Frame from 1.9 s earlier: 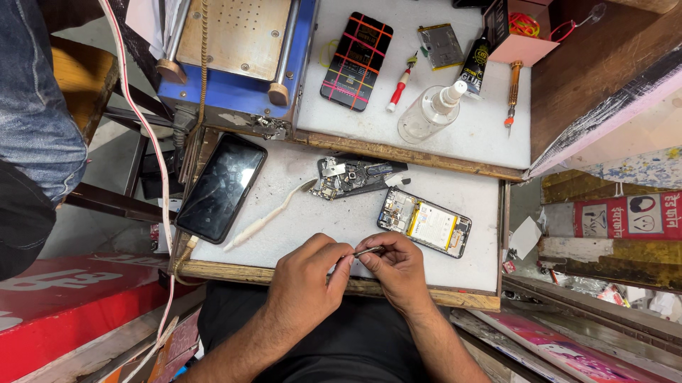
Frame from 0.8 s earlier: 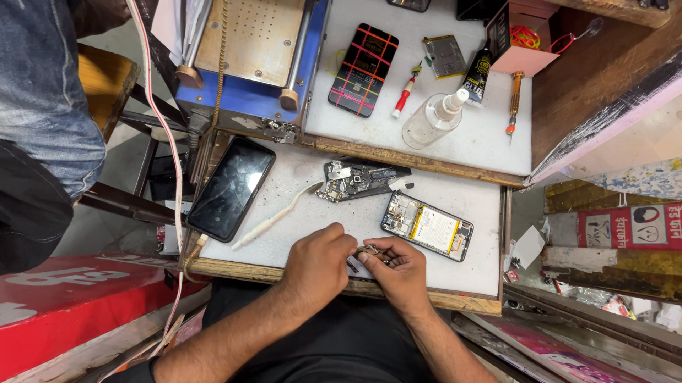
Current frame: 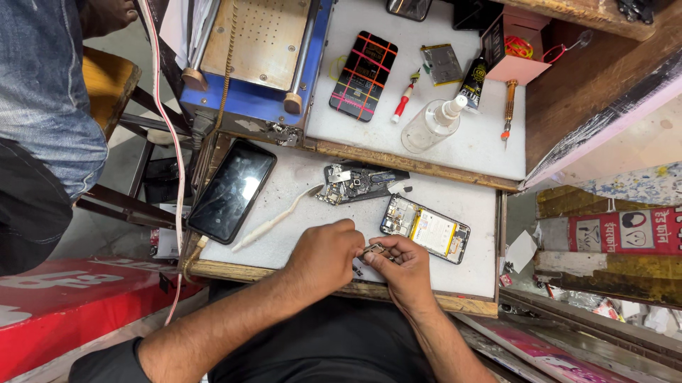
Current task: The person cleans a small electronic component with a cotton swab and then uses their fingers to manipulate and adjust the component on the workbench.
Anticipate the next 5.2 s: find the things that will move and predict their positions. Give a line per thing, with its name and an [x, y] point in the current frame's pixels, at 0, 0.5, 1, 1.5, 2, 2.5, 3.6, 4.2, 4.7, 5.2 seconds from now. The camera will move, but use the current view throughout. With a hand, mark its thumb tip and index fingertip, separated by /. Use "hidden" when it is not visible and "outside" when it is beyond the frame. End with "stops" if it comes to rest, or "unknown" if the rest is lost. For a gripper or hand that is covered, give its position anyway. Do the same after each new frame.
small circuit board: [382, 252] [365, 250] [364, 256] [369, 258] [372, 260] [369, 266] [373, 262] stops
thin metal tool: hidden [346, 258] [350, 261] [353, 269] [358, 265] [352, 270] hidden hidden [347, 267] [336, 276]
left hand: [354, 249]/[359, 248] [351, 248]/[352, 246] [341, 261]/[343, 261] [347, 266]/[349, 264] [352, 266]/[351, 264] [346, 271]/[346, 265] [354, 264]/[348, 266] [355, 267]/[350, 266] [346, 263]/[341, 258] [352, 270]/[351, 260]
right hand: [372, 256]/[372, 244] [370, 252]/[364, 236] [361, 261]/[358, 247] [364, 263]/[361, 252] [368, 263]/[367, 253] [371, 269]/[373, 260] [367, 264]/[369, 256] [365, 264]/[365, 256] [374, 263]/[372, 243] [370, 266]/[372, 256]

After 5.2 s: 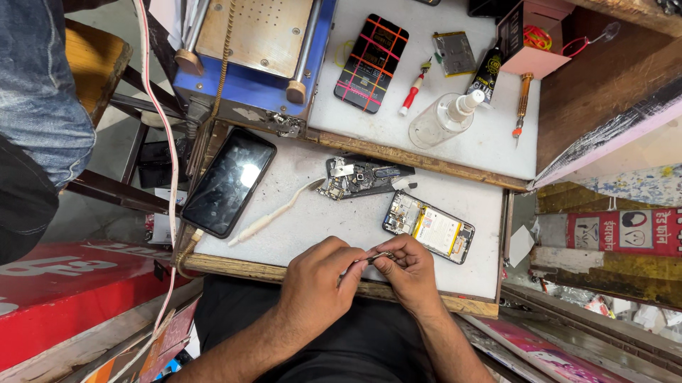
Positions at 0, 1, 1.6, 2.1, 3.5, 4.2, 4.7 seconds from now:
small circuit board: [382, 255] [379, 255] [379, 258] [379, 262] [379, 262] [380, 261] [373, 271]

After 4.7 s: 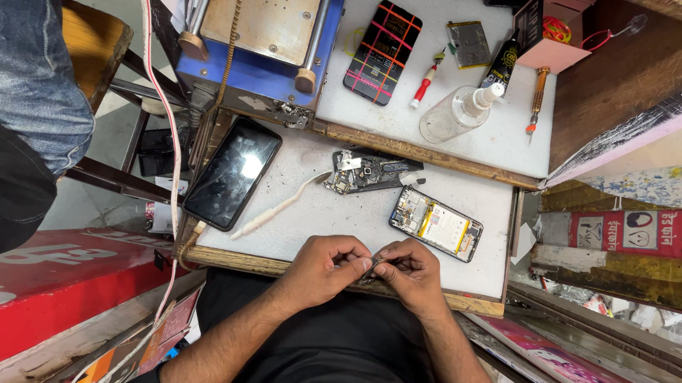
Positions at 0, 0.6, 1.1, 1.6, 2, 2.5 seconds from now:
thin metal tool: hidden hidden hidden [351, 252] [339, 268] [346, 272]
left hand: [369, 264]/[370, 264] [369, 265]/[371, 267] [369, 264]/[369, 267] [353, 257]/[353, 251] [361, 262]/[362, 253] [361, 271]/[364, 262]

